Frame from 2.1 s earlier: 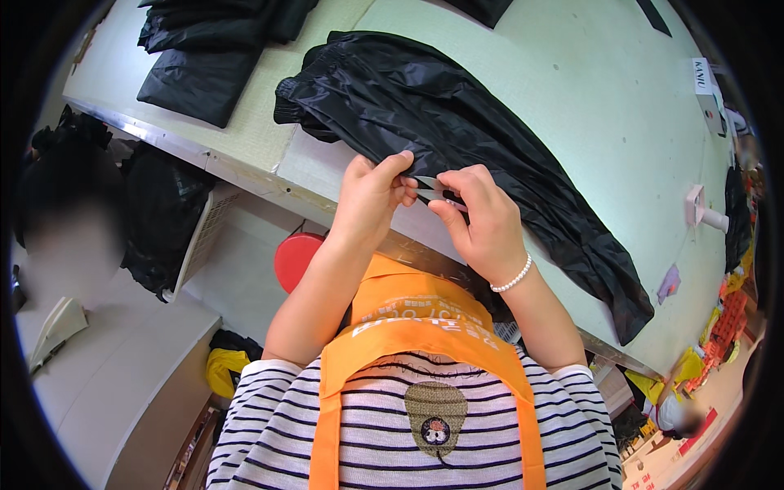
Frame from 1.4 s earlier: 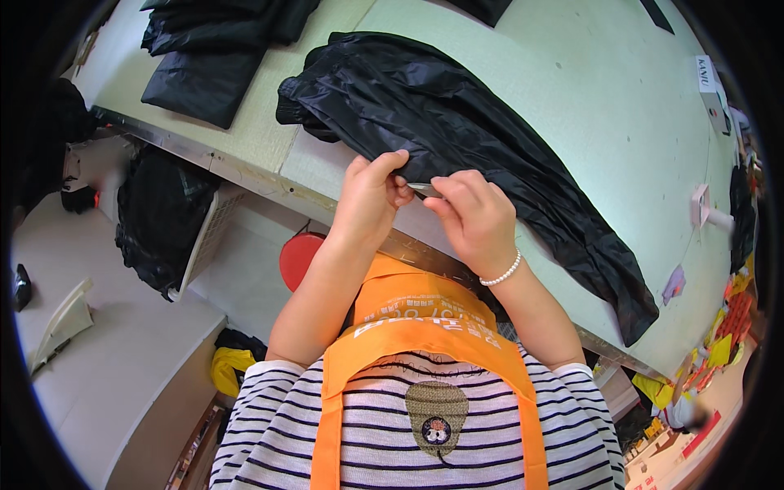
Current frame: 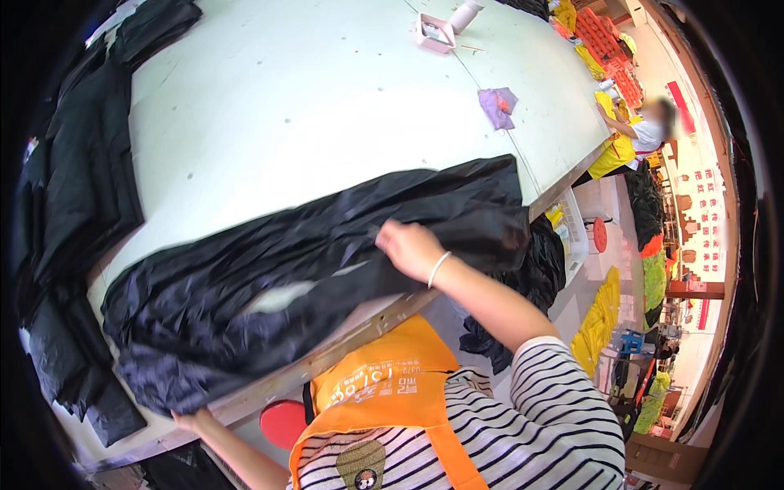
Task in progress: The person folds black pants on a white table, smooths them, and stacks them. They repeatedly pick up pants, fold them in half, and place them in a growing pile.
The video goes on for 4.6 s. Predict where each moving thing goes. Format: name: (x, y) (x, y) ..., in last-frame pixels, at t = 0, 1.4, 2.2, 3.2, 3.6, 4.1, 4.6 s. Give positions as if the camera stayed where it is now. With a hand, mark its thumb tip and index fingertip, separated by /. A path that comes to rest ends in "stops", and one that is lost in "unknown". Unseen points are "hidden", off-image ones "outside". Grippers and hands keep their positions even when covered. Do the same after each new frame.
black pants: (312, 245) (252, 296) (204, 320) (313, 217) (363, 201) (350, 208) (346, 190)
pink thread snips: (376, 233) (480, 95) stops
left hand: (168, 405)/(171, 389) (207, 440)/(221, 455) (225, 452)/(224, 446) (230, 337)/(211, 312) (211, 350)/(195, 321) (208, 351)/(194, 322) (218, 350)/(190, 323)
right hand: (380, 239)/(388, 239) (359, 108)/(352, 103) (129, 221)/(132, 214) (503, 178)/(510, 170) (517, 99)/(513, 106) (492, 138)/(489, 140) (509, 105)/(508, 107)

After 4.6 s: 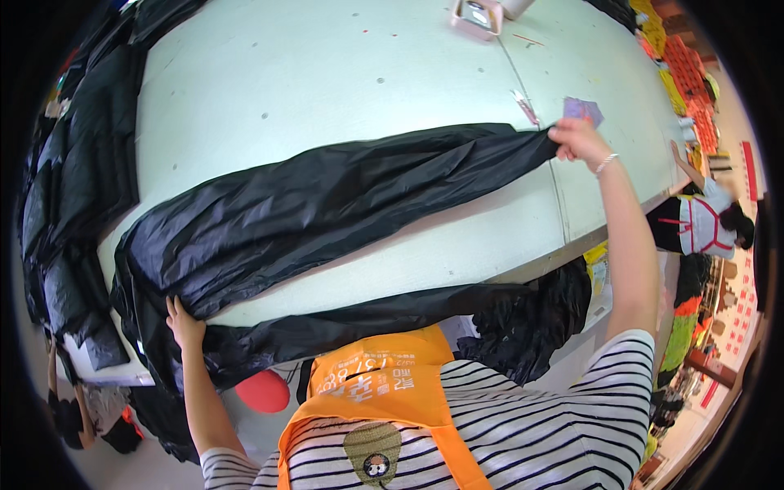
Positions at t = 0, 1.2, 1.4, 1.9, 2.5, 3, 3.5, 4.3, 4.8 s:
black pants: (306, 214) (255, 239) (243, 242) (261, 247) (313, 213) (246, 246) (218, 259) (215, 266) (205, 271)
pink thread snips: (527, 108) (527, 108) (527, 108) (527, 108) (516, 103) (375, 185) (207, 319) (201, 316) (196, 316)
left hand: (194, 323)/(174, 296) (178, 384)/(196, 390) (166, 377)/(166, 391) (154, 330)/(150, 333) (204, 346)/(182, 346) (220, 339)/(201, 332) (215, 350)/(218, 329) (208, 346)/(214, 325) (214, 327)/(207, 321)
right hand: (550, 132)/(550, 134) (512, 301)/(530, 273) (509, 291)/(518, 270) (526, 239)/(531, 227) (525, 111)/(524, 102) (409, 125)/(405, 119) (217, 317)/(216, 312) (208, 309)/(207, 307) (199, 312)/(200, 310)

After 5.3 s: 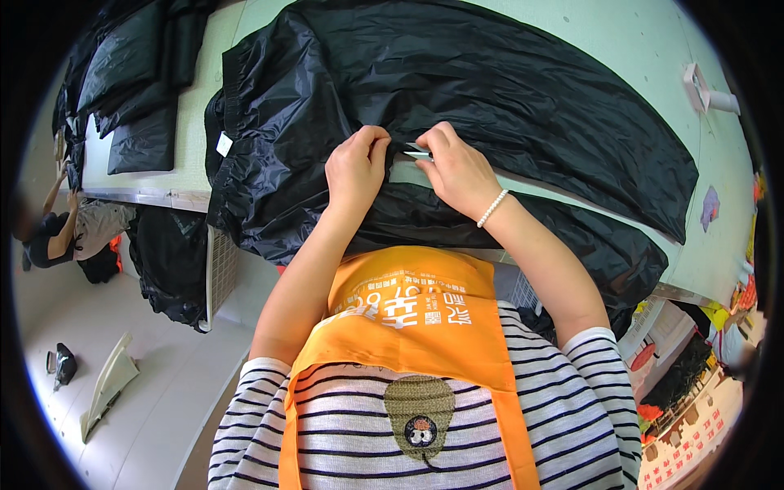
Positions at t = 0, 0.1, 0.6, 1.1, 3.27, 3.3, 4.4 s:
black pants: (459, 98) (459, 98) (451, 97) (450, 104) (433, 90) (434, 90) (434, 98)
pink thread snips: (420, 153) (416, 151) (405, 146) (419, 163) (407, 137) (406, 135) (401, 165)
left hand: (384, 139)/(382, 138) (385, 138)/(383, 139) (383, 141)/(381, 141) (385, 157)/(381, 155) (367, 160)/(365, 158) (367, 161)/(364, 158) (356, 149)/(358, 151)
right hand: (422, 162)/(426, 145) (417, 161)/(420, 146) (411, 155)/(413, 144) (418, 172)/(423, 157) (410, 137)/(406, 131) (410, 135)/(405, 129) (408, 172)/(406, 156)

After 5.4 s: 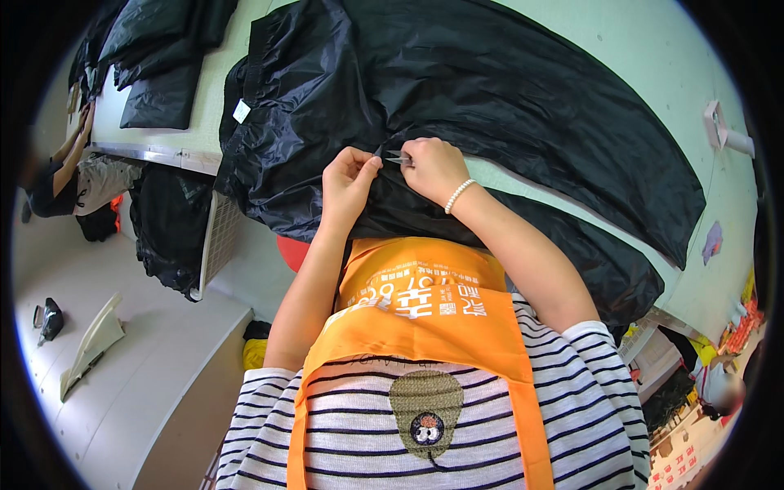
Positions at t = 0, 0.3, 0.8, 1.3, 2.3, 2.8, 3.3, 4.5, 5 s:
black pants: (459, 98) (462, 96) (465, 97) (464, 97) (478, 94) (467, 94) (462, 95) (522, 133) (470, 109)
pink thread snips: (401, 159) (421, 147) (422, 158) (396, 153) (435, 104) (426, 146) (407, 135) (691, 250) (695, 261)
left hand: (379, 159)/(376, 161) (386, 160)/(384, 156) (375, 145)/(372, 146) (376, 146)/(373, 147) (400, 138)/(395, 134) (390, 127)/(389, 127) (389, 133)/(388, 132) (308, 260)/(280, 241) (263, 199)/(278, 204)
right hand: (407, 161)/(412, 161) (409, 159)/(414, 161) (421, 165)/(429, 152) (405, 152)/(402, 148) (406, 100)/(408, 94) (422, 153)/(429, 140) (412, 147)/(416, 138) (688, 247)/(693, 247) (639, 304)/(639, 309)

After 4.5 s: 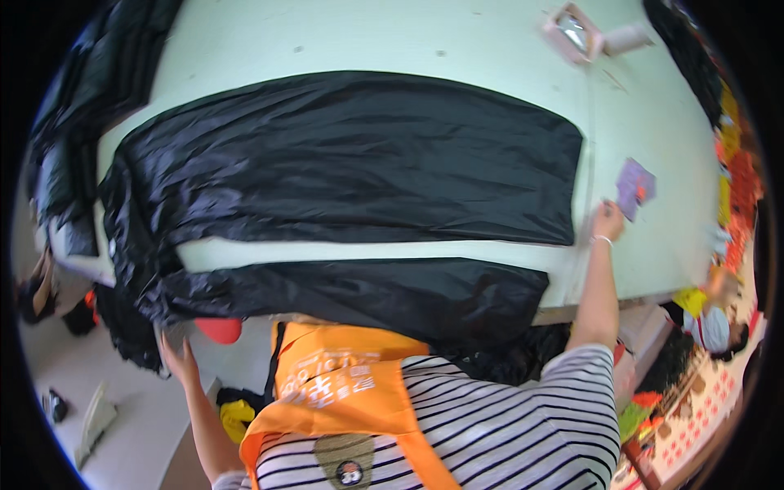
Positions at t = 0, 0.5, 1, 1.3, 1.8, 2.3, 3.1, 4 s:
black pants: (343, 171) (295, 168) (340, 195) (343, 184) (327, 190) (326, 187) (359, 161) (345, 190)
left hand: (183, 341)/(162, 331) (156, 301)/(171, 301) (122, 304)/(127, 291) (128, 306)/(132, 292) (99, 306)/(104, 295) (88, 313)/(96, 301) (170, 233)/(151, 216) (169, 230)/(155, 209)
right hand: (601, 205)/(609, 203) (536, 304)/(539, 309) (628, 295)/(601, 275) (536, 308)/(536, 306) (640, 337)/(642, 308) (642, 341)/(642, 320) (565, 173)/(575, 167) (536, 260)/(551, 262)

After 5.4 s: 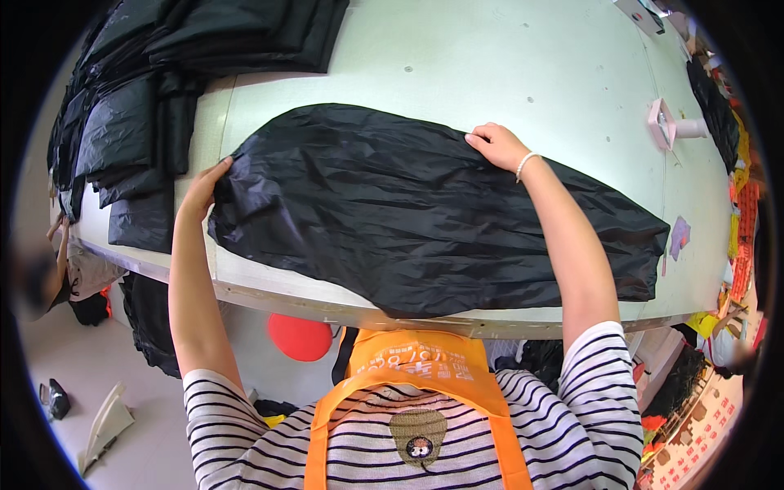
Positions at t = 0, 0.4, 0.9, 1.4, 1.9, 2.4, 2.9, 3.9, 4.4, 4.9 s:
black pants: (423, 208) (383, 204) (418, 198) (447, 221) (447, 221) (447, 221) (447, 221) (447, 221) (447, 225) (422, 241)
left hand: (225, 158)/(233, 169) (209, 148)/(224, 144) (219, 174)/(229, 165) (399, 263)/(401, 220) (488, 301)/(492, 241) (463, 300)/(474, 237) (469, 294)/(478, 232) (277, 282)/(291, 249) (292, 279)/(294, 254) (290, 280)/(302, 267)
right hand: (466, 139)/(473, 143) (450, 153)/(467, 166) (365, 271)/(358, 230) (431, 135)/(441, 128) (498, 166)/(532, 145) (617, 209)/(635, 197) (599, 282)/(614, 258) (614, 296)/(618, 280) (612, 303)/(614, 296) (627, 305)/(622, 301)

